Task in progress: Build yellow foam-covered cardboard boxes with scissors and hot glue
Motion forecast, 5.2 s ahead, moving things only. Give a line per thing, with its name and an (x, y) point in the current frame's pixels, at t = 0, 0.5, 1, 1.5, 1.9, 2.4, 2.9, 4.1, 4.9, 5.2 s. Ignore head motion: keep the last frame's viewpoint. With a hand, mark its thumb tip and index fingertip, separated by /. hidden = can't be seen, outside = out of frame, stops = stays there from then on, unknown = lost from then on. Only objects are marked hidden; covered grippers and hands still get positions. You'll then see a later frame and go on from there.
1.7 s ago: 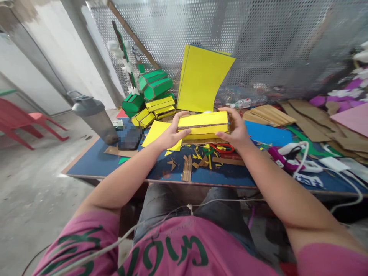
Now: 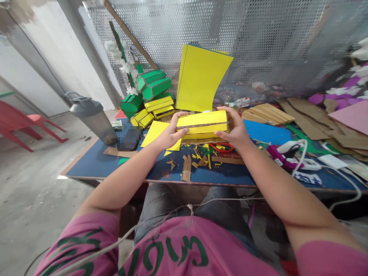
left hand: (188, 130)/(187, 116) (188, 129)/(187, 116) (188, 132)/(188, 114) (188, 132)/(187, 114) (188, 131)/(187, 115) (187, 132)/(187, 116) (188, 132)/(187, 116) (189, 130)/(188, 115) (195, 138)/(185, 111) (194, 133)/(194, 123)

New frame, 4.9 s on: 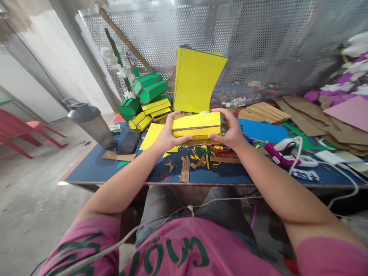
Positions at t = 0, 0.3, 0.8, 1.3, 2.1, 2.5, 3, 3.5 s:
yellow foam-covered cardboard box: (197, 125) (197, 124) (197, 124) (198, 124) (199, 123) (199, 124) (194, 120) (177, 107)
left hand: (192, 139)/(181, 113) (191, 135)/(190, 125) (188, 131)/(188, 132) (180, 122)/(178, 123) (159, 114)/(156, 110) (179, 122)/(184, 118) (183, 125)/(179, 114) (165, 110)/(167, 112)
right hand: (208, 141)/(211, 111) (207, 136)/(212, 111) (208, 133)/(212, 109) (209, 132)/(213, 109) (211, 130)/(214, 108) (210, 132)/(213, 109) (225, 116)/(212, 108) (203, 138)/(201, 135)

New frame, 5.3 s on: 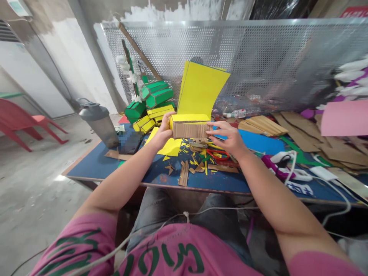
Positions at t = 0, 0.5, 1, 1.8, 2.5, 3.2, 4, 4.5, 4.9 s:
yellow foam-covered cardboard box: (190, 123) (189, 122) (193, 124) (193, 125) (194, 126) stops
brown corrugated cardboard strip: (191, 130) (191, 132) (196, 143) (197, 137) stops
left hand: (175, 131)/(175, 114) (175, 126)/(172, 116) (179, 132)/(175, 118) (181, 137)/(178, 118) (182, 139)/(178, 120) (180, 136)/(178, 120) (179, 134)/(179, 121) (184, 138)/(181, 116) (184, 135)/(182, 120)
right hand: (210, 137)/(205, 134) (210, 136)/(205, 132) (215, 129)/(218, 129) (212, 128)/(218, 128) (213, 128)/(219, 128) (213, 129)/(218, 127) (213, 130)/(211, 120) (213, 131)/(214, 120) (213, 129)/(211, 121)

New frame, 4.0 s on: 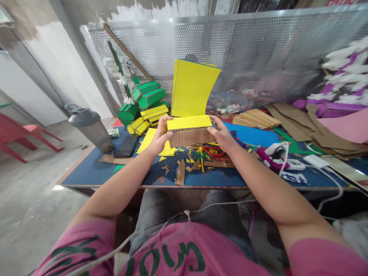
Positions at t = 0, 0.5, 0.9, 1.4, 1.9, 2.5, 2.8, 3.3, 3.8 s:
yellow foam-covered cardboard box: (189, 125) (190, 125) (189, 125) (188, 125) (185, 128) (189, 125) (196, 120) (190, 123) (184, 126)
brown corrugated cardboard strip: (191, 137) (192, 137) (192, 136) (191, 133) (170, 132) (181, 134) (143, 154) (144, 165) (144, 165)
left hand: (172, 134)/(172, 120) (177, 137)/(172, 116) (177, 134)/(174, 120) (174, 130)/(173, 119) (159, 126)/(169, 117) (167, 123)/(173, 115) (164, 122)/(164, 119) (174, 138)/(169, 110) (173, 137)/(168, 111)
right hand: (206, 127)/(204, 117) (207, 128)/(206, 117) (206, 127)/(204, 119) (209, 125)/(204, 119) (219, 121)/(209, 118) (204, 137)/(203, 117) (210, 127)/(214, 110) (206, 132)/(207, 113) (198, 135)/(201, 116)

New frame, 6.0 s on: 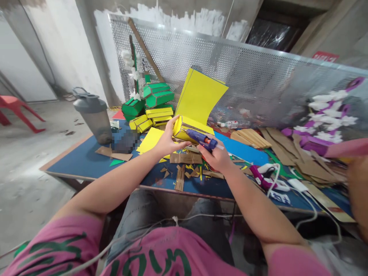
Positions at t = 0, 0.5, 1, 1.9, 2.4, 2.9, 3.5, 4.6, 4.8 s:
dark blue hot glue gun: (202, 140) (225, 144) (238, 145) (230, 145) (226, 145) (212, 143) (233, 147) (235, 148) (227, 150)
right hand: (197, 146)/(197, 144) (218, 149)/(218, 150) (226, 150)/(224, 150) (222, 151)/(218, 150) (215, 149)/(212, 149) (201, 148)/(197, 147) (222, 150)/(220, 153) (220, 150)/(217, 151) (208, 152)/(210, 155)

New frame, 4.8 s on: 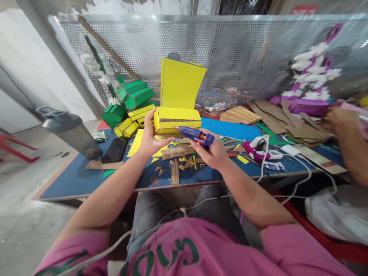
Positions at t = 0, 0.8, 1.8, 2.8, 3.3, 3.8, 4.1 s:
yellow foam-covered cardboard box: (178, 120) (176, 119) (174, 126) (163, 114) (167, 117) (169, 115) (172, 116)
brown corrugated cardboard strip: (177, 152) (177, 152) (177, 152) (175, 152) (196, 122) (183, 125) (180, 127)
dark blue hot glue gun: (197, 136) (202, 136) (224, 132) (220, 141) stops
left hand: (173, 145)/(155, 110) (171, 143)/(151, 108) (160, 123)/(161, 117) (158, 126)/(138, 103) (167, 132)/(141, 105) (175, 137)/(147, 106) (178, 140)/(150, 106)
right hand: (191, 142)/(195, 144) (199, 141)/(198, 141) (218, 134)/(224, 136) (181, 157)/(174, 150) (194, 120)/(191, 120) (184, 124)/(187, 126) (181, 128)/(183, 127)

